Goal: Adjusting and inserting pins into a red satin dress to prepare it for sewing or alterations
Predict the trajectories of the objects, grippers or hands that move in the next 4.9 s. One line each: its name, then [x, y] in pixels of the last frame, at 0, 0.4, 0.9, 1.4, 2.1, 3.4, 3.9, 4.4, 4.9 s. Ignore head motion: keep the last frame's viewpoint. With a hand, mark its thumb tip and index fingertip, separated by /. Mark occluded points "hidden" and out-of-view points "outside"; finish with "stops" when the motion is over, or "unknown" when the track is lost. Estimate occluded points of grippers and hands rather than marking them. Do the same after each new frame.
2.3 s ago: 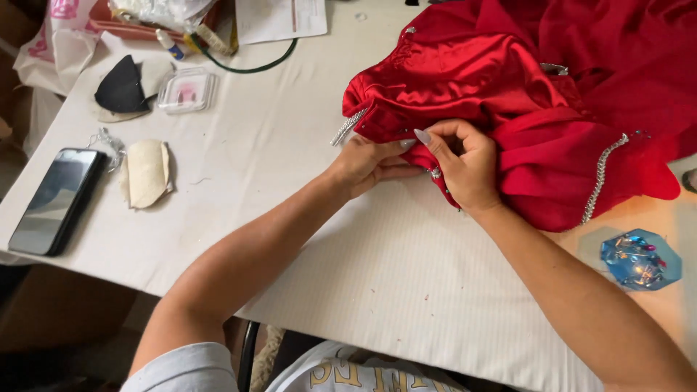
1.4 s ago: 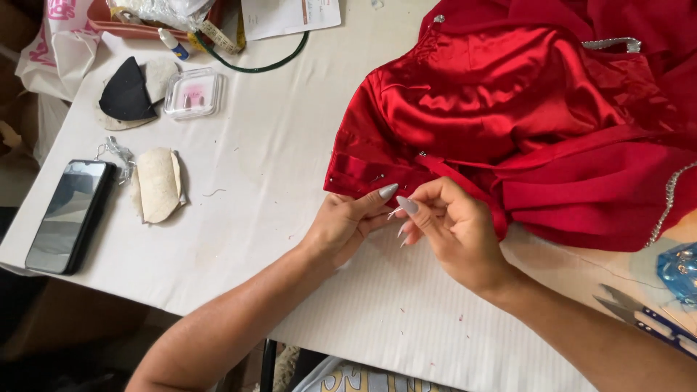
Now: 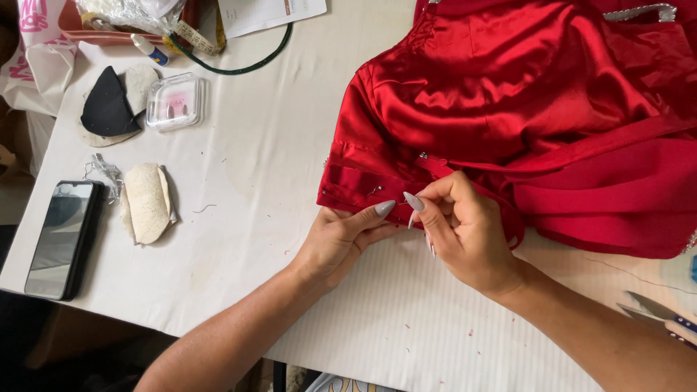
red satin dress: [534, 103] [535, 103] [576, 102] [566, 98] [541, 106] [532, 118] [534, 116] [535, 115] [540, 107]
left hand: [385, 209]/[385, 197] [389, 206]/[390, 193] [388, 208]/[395, 222] [394, 206]/[395, 186] [392, 211]/[390, 194] [397, 206]/[397, 192] [394, 207]/[395, 193] [399, 207]/[400, 191] [393, 207]/[387, 192]
right hand: [420, 200]/[421, 203] [421, 202]/[422, 203] [415, 213]/[422, 213] [417, 203]/[419, 202] [413, 201]/[416, 206] [405, 200]/[425, 226] [402, 202]/[430, 232] [407, 196]/[433, 226] [414, 200]/[417, 222]

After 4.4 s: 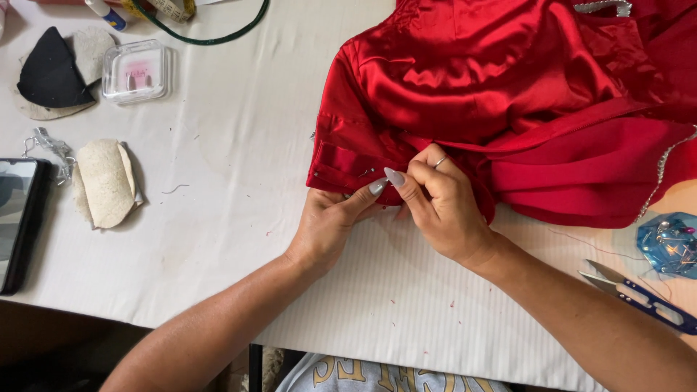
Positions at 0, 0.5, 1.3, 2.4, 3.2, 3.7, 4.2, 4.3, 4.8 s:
red satin dress: [517, 93] [522, 86] [539, 80] [523, 88] [516, 86] [517, 86] [513, 87] [514, 84] [520, 86]
small sewing pin: hidden [396, 181] [397, 180] [407, 186] [410, 192] [408, 198] hidden hidden hidden
left hand: [386, 184]/[386, 169] [381, 183]/[374, 169] [388, 187]/[388, 195] [380, 194]/[391, 204] [375, 195]/[385, 202] [376, 196]/[386, 203] [360, 165]/[378, 169] [357, 166]/[374, 164] [358, 165]/[377, 177]
right hand: [396, 171]/[419, 201] [402, 176]/[403, 199] [406, 170]/[406, 197] [415, 165]/[417, 197] [413, 164]/[416, 197] [408, 172]/[417, 206] [414, 208]/[418, 184] [405, 207]/[403, 185] [411, 194]/[402, 189]

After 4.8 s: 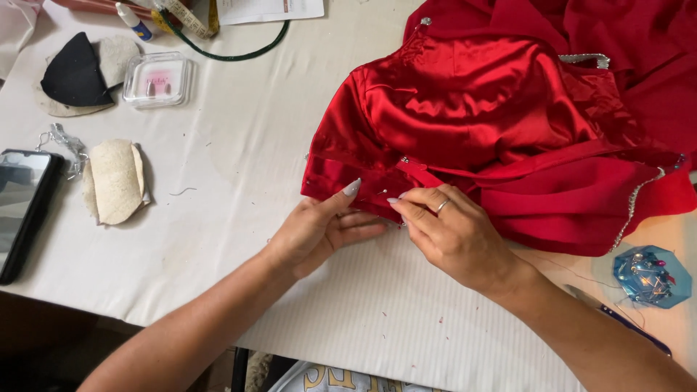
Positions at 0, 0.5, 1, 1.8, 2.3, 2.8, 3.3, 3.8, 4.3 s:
left hand: [359, 180]/[375, 193] [382, 186]/[386, 214] [382, 188]/[372, 227] [392, 206]/[389, 221] [395, 202]/[388, 222] [398, 197]/[389, 221] [400, 199]/[396, 217] [400, 199]/[398, 216] [406, 204]/[401, 211]
right hand: [406, 210]/[398, 205] [404, 207]/[398, 208] [428, 215]/[419, 216] [432, 217]/[430, 219] [432, 217]/[432, 220] [438, 220]/[436, 221] [438, 223]/[442, 227] [438, 218]/[425, 217] [435, 226]/[423, 220]

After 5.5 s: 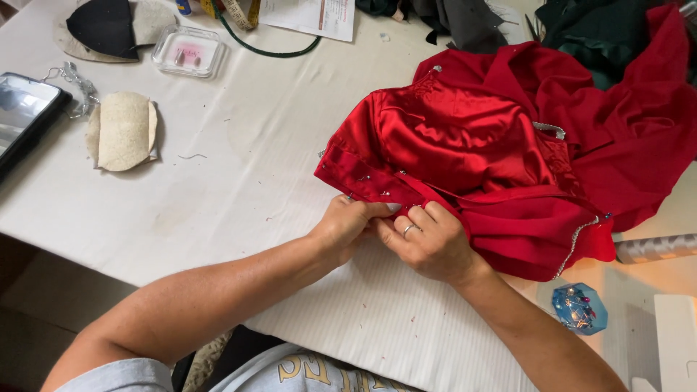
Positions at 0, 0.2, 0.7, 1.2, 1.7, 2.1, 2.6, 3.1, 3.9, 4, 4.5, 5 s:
left hand: [394, 207]/[386, 213] [395, 210]/[384, 218] [394, 206]/[371, 219] [392, 210]/[384, 217] [394, 207]/[399, 212] [407, 206]/[398, 214] [405, 208]/[397, 213] [402, 210]/[396, 213] [401, 211]/[393, 213] stops
right hand: [386, 222]/[378, 220] [388, 222]/[383, 223] [384, 219]/[389, 230] [373, 236]/[381, 240] [384, 296]/[381, 297] [438, 215]/[439, 204] [430, 215]/[431, 215] [428, 211]/[431, 212] stops

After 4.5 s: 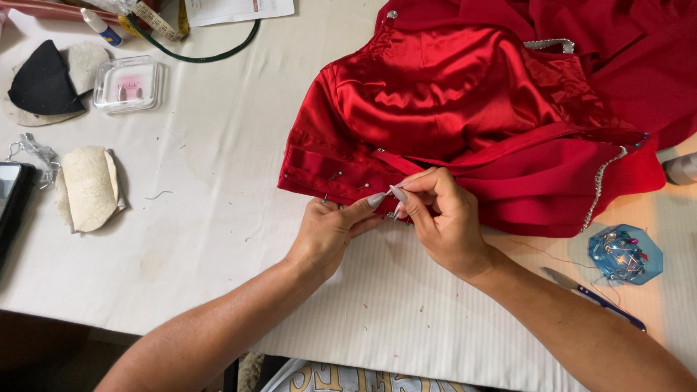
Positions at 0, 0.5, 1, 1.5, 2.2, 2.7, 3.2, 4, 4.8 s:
left hand: [378, 199]/[375, 198] [377, 200]/[374, 196] [379, 201]/[374, 196] [384, 199]/[380, 191] [382, 200]/[376, 189] [385, 200]/[379, 189] [382, 197]/[377, 189] [380, 202]/[378, 196] [385, 206]/[385, 208]
right hand: [403, 189]/[406, 190] [404, 189]/[407, 191] [400, 194]/[402, 194] [390, 204]/[390, 205] [391, 193]/[398, 192] [388, 198]/[390, 194] [395, 191]/[398, 189] [398, 191]/[401, 193] [402, 187]/[403, 201]

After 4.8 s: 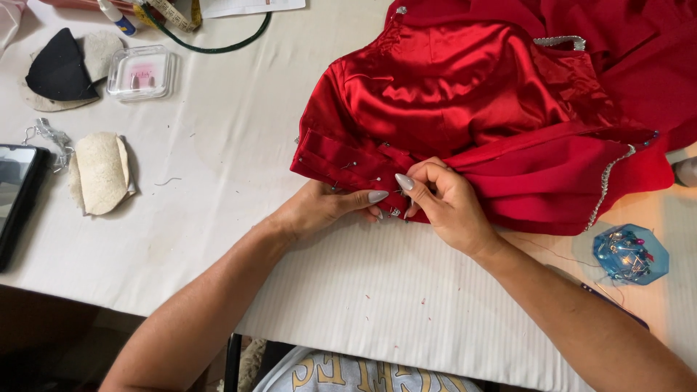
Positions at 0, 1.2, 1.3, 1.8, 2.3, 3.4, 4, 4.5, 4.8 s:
red satin dress: [490, 107] [487, 107] [486, 108] [485, 107] [482, 109] [483, 104] [483, 104] [477, 109] [457, 114]
small sewing pin: [399, 193] [400, 193] [400, 193] [401, 193] [395, 191] [391, 185] [388, 184] [318, 222] [318, 222]
left hand: [388, 196]/[387, 198] [381, 197]/[387, 198] [382, 197]/[388, 198] [382, 197]/[389, 198] [382, 201]/[391, 198] [387, 186]/[383, 185] [385, 184]/[382, 180] [322, 171]/[319, 171] [278, 194]/[283, 191]
right hand: [405, 179]/[406, 193] [407, 176]/[408, 195] [405, 176]/[408, 196] [408, 177]/[406, 195] [400, 181]/[401, 199] [401, 183]/[403, 183] [400, 184]/[401, 179] [440, 238]/[439, 199] [428, 240]/[425, 207]

